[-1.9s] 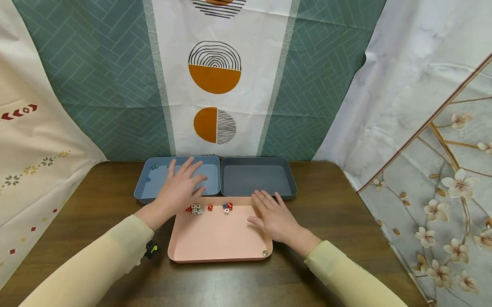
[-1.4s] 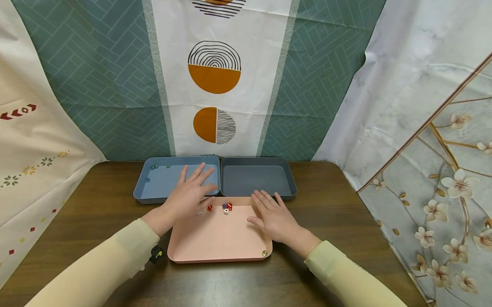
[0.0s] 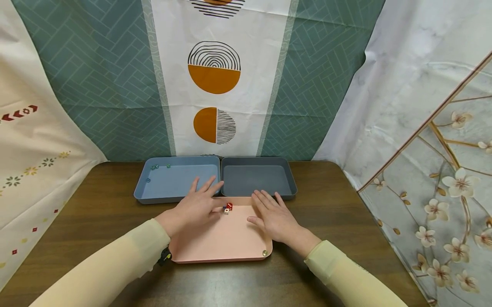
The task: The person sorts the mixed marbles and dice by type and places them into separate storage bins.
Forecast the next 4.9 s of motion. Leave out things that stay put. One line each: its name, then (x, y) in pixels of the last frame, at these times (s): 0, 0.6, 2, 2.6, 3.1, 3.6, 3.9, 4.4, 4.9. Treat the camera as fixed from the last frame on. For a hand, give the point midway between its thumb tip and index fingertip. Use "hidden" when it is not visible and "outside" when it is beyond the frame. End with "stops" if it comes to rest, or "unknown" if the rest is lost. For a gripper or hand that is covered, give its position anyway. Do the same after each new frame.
blue glass marble: (224, 207) (221, 207) (215, 208) (214, 207) (212, 205) (210, 201) (206, 196) (198, 189) (188, 183)
left hand: (222, 210) (221, 207) (211, 211) (211, 209) (207, 208) (206, 204) (204, 200) (197, 193) (187, 186)

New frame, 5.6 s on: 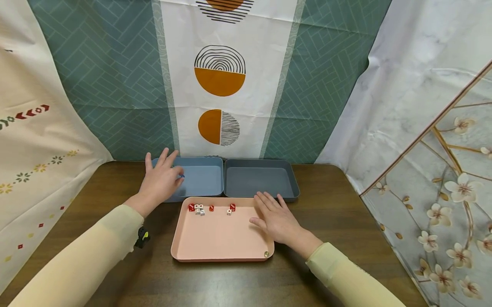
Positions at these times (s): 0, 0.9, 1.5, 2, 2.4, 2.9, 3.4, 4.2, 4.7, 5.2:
blue glass marble: (181, 176) (167, 172) (164, 171) (161, 172) (162, 172) (163, 171) (163, 171) (155, 182) (150, 190) (150, 190)
left hand: (179, 179) (166, 174) (163, 173) (161, 173) (161, 173) (162, 174) (161, 173) (177, 175) (196, 183) (208, 195)

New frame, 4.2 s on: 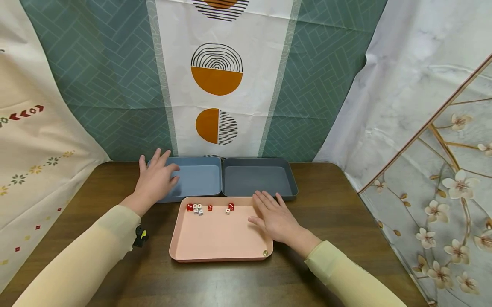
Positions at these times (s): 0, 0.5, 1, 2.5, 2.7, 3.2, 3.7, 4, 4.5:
left hand: (175, 175) (194, 183) (206, 195) (241, 235) (246, 239) (254, 244) (262, 253) stops

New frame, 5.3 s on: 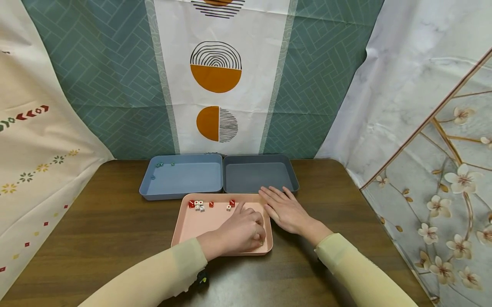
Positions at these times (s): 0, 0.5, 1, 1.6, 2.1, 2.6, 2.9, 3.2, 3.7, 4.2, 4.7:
yellowish glass marble: (261, 240) (254, 229) (249, 227) (248, 228) (246, 226) (236, 216) (229, 211) (219, 205) (204, 197) (190, 188) (175, 181)
left hand: (258, 244) (252, 232) (246, 230) (245, 231) (243, 229) (233, 221) (225, 216) (215, 208) (200, 201) (187, 191) (172, 183)

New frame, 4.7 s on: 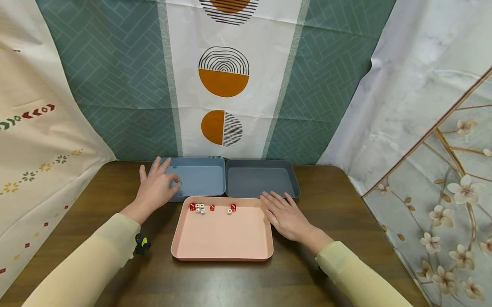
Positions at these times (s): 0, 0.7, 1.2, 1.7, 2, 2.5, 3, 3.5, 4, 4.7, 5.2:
left hand: (176, 186) (170, 182) (167, 180) (163, 172) (163, 174) (177, 186) (191, 198) (195, 204) stops

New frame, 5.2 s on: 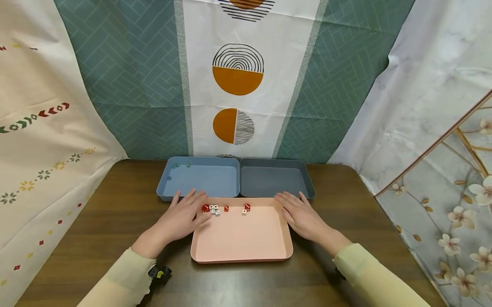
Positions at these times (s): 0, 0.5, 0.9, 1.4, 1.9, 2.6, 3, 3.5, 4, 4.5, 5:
large red die: (248, 207) (248, 207) (248, 207) (248, 207) (248, 207) (250, 211) (251, 211) (251, 213) (255, 206) (258, 195) (258, 185)
right hand: (277, 205) (276, 205) (266, 205) (254, 210) (248, 210) (250, 215) (250, 215) (250, 216) (252, 209) (257, 198) (256, 188)

